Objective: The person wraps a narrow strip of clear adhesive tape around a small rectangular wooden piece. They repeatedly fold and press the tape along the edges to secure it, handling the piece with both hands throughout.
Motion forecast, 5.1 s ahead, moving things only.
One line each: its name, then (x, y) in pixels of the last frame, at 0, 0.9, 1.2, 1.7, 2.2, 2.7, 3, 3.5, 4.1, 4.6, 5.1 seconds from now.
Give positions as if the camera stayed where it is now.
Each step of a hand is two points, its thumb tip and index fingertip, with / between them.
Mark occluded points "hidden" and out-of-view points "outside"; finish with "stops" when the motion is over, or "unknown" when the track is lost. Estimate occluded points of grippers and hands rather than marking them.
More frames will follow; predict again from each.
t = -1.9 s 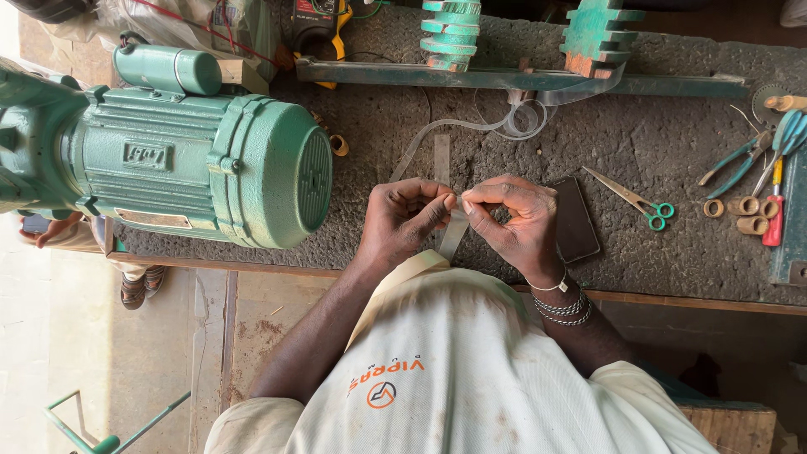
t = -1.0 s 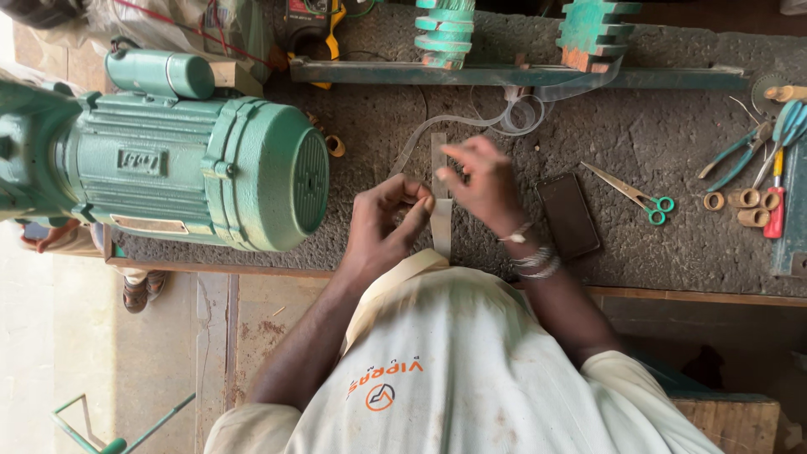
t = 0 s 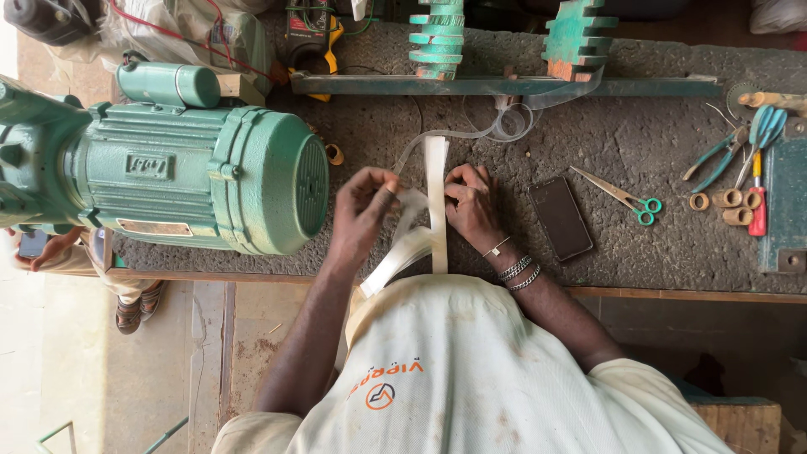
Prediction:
bundle of beige translucent strips: (436, 202) (432, 278) (431, 274) (432, 275) (428, 271) (421, 267) (436, 234) (433, 202) (439, 200) stops
left hand: (394, 186)/(397, 185) (403, 203)/(406, 193) (442, 216)/(445, 207) (439, 210)/(444, 208) (441, 215)/(442, 210) (432, 205)/(436, 202) (420, 178)/(417, 160) (401, 223)/(388, 190) (352, 162)/(375, 130) (423, 198)/(416, 171) (434, 165)/(441, 166)
right hand: (444, 203)/(445, 199) (445, 230)/(451, 199) (456, 218)/(458, 207) (456, 212)/(457, 206) (455, 215)/(453, 207) (478, 196)/(472, 195) (488, 180)/(434, 185) (475, 185)/(445, 171) (492, 178)/(443, 172) (450, 195)/(444, 159) (449, 183)/(450, 173)

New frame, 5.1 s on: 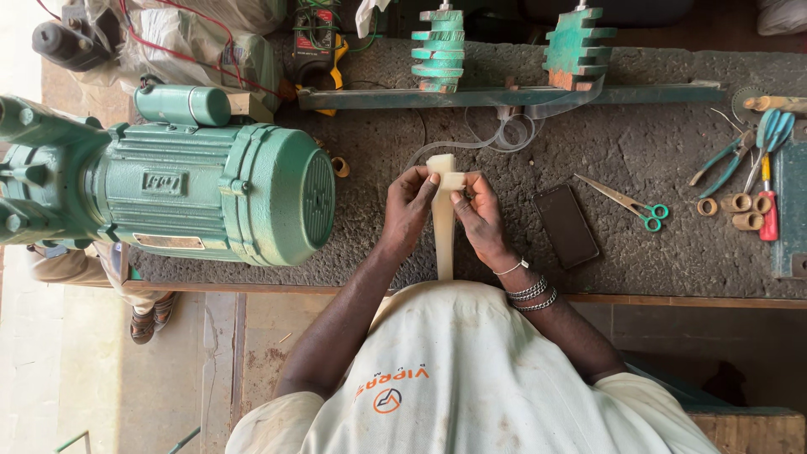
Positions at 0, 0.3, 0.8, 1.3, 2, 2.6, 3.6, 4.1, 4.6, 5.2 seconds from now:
bundle of beige translucent strips: (444, 212) (445, 211) (450, 223) (460, 211) (445, 226) (438, 202) (452, 174) stops
narrow clear plastic strip: hidden hidden hidden hidden hidden hidden (455, 210) (428, 215) (400, 235) (450, 212)
left hand: (437, 176)/(444, 177) (426, 172)/(443, 159) (459, 233)/(472, 207) (453, 244)/(455, 246) (445, 229)/(444, 229) (430, 211)/(409, 204) (448, 185)/(449, 179) (413, 186)/(416, 185) (391, 212)/(395, 201) (445, 200)/(445, 183)
right hand: (452, 193)/(453, 183) (444, 189)/(463, 160) (460, 200)/(445, 154) (483, 172)/(425, 160) (435, 182)/(434, 170) (443, 168)/(444, 163) (459, 182)/(463, 177) (476, 165)/(479, 169) (427, 195)/(428, 170) (449, 210)/(461, 182)

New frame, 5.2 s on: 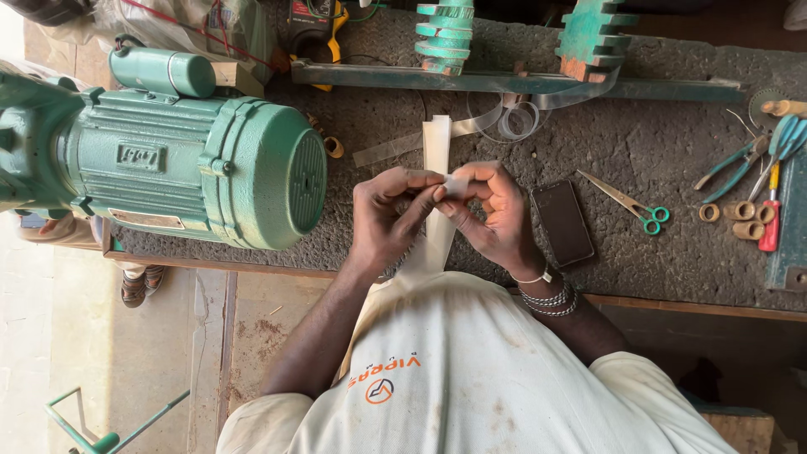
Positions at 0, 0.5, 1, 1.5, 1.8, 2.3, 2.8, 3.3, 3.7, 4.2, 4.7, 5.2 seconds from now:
narrow clear plastic strip: (444, 208) (447, 225) (449, 222) (424, 214) (417, 236) (408, 252) (452, 222) (453, 220) (438, 226) (399, 226) (449, 229) (455, 222)
left hand: (440, 194)/(441, 176) (450, 194)/(447, 185) (447, 196)/(448, 185) (408, 192)/(412, 191) (404, 224)/(401, 222) (416, 203)/(426, 219) (456, 194)/(458, 179) (455, 197)/(461, 185) (429, 188)/(434, 183) (390, 207)/(396, 204) (453, 199)/(454, 187) (452, 205)/(456, 194)
right hand: (444, 205)/(458, 177) (454, 210)/(463, 176) (459, 192)/(466, 187) (460, 169)/(472, 160) (421, 167)/(431, 145) (442, 182)/(458, 147) (472, 191)/(476, 175) (463, 199)/(475, 189) (496, 172)/(500, 173) (441, 180)/(445, 160) (466, 204)/(472, 183) (462, 206)/(469, 193)

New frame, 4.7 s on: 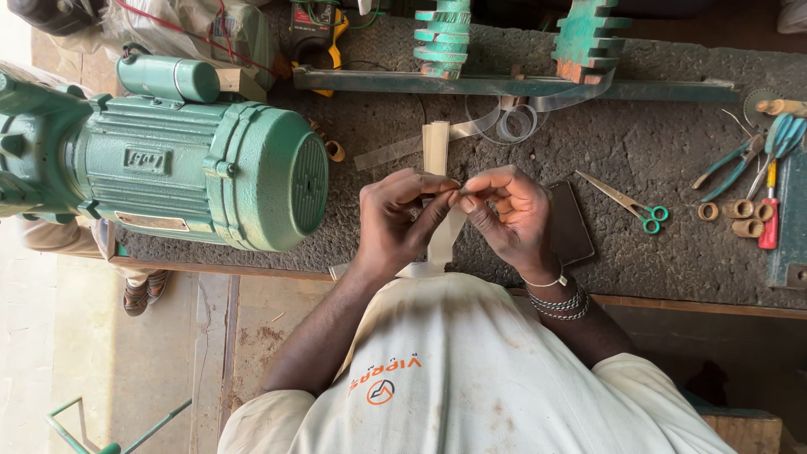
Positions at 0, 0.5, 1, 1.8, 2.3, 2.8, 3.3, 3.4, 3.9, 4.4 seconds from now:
narrow clear plastic strip: (449, 227) (454, 220) (433, 226) (452, 229) (457, 233) (422, 225) (443, 224) (442, 228) (449, 227) (432, 224)
left hand: (452, 198)/(452, 186) (451, 203)/(454, 193) (414, 205)/(414, 205) (455, 202)/(452, 189) (455, 211)/(456, 199) (417, 207)/(417, 210) (441, 211)/(438, 203) (447, 205)/(444, 195) (446, 210)/(448, 197) (421, 194)/(420, 191)
right hand: (465, 202)/(470, 182) (460, 204)/(467, 192) (444, 171)/(445, 158) (467, 203)/(469, 188) (461, 213)/(470, 199) (442, 180)/(439, 163) (459, 211)/(469, 179) (460, 211)/(466, 187) (456, 207)/(462, 195) (468, 161)/(471, 158)

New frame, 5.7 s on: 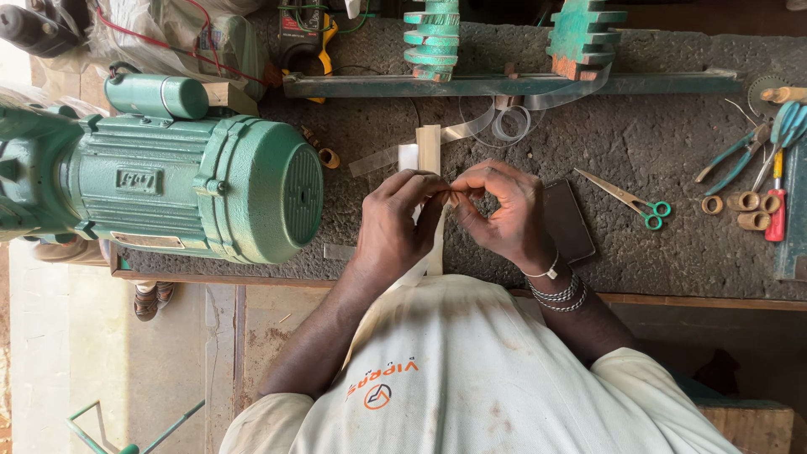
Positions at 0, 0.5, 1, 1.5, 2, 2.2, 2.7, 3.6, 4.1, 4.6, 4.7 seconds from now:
narrow clear plastic strip: (443, 222) (426, 228) (422, 222) (395, 179) (399, 187) (424, 211) (393, 208) (436, 241) (402, 241) (435, 225) (435, 223)
left hand: (440, 197)/(443, 187) (415, 192)/(416, 190) (414, 217)/(415, 212) (430, 201)/(427, 176) (418, 208)/(380, 169) (433, 235)/(392, 165) (384, 213)/(328, 177) (437, 222)/(434, 210) (384, 218)/(384, 216) (423, 225)/(421, 206) (429, 227)/(425, 203)
right hand: (450, 195)/(459, 185) (454, 165)/(458, 160) (445, 203)/(458, 178) (449, 180)/(450, 168) (428, 203)/(431, 190) (433, 219)/(435, 195) (429, 193)/(427, 176) (452, 218)/(451, 205) (436, 187)/(435, 174) (445, 233)/(457, 200) (446, 234)/(456, 202)

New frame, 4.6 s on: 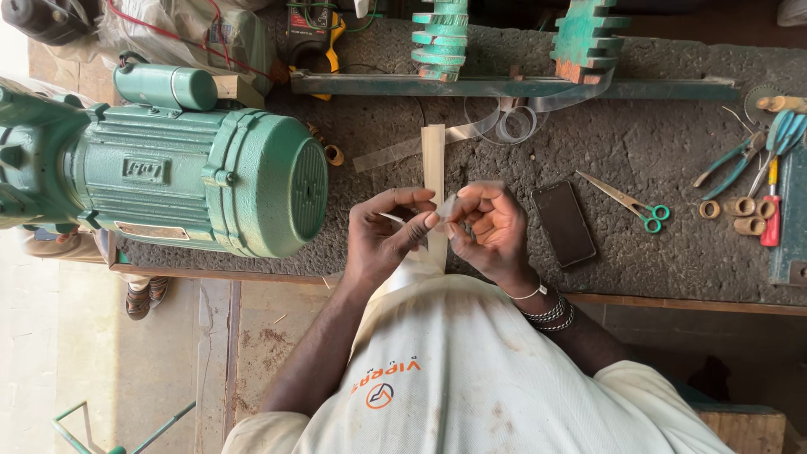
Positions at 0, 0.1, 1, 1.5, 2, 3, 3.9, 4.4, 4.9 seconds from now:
narrow clear plastic strip: (441, 221) (442, 219) (442, 232) (455, 216) (404, 229) (447, 226) (413, 226) (450, 226) (453, 232)
left hand: (430, 220)/(427, 202) (436, 222)/(432, 198) (438, 210)/(438, 200) (448, 212)/(449, 201) (390, 206)/(389, 208) (445, 213)/(445, 203) (395, 211)/(394, 205) (445, 208)/(443, 193) (451, 213)/(452, 205)
right hand: (452, 229)/(464, 196) (452, 230)/(463, 198) (452, 204)/(454, 196) (458, 208)/(464, 202) (435, 188)/(436, 176) (456, 212)/(459, 199) (437, 190)/(435, 175) (459, 220)/(473, 182) (461, 215)/(465, 204)

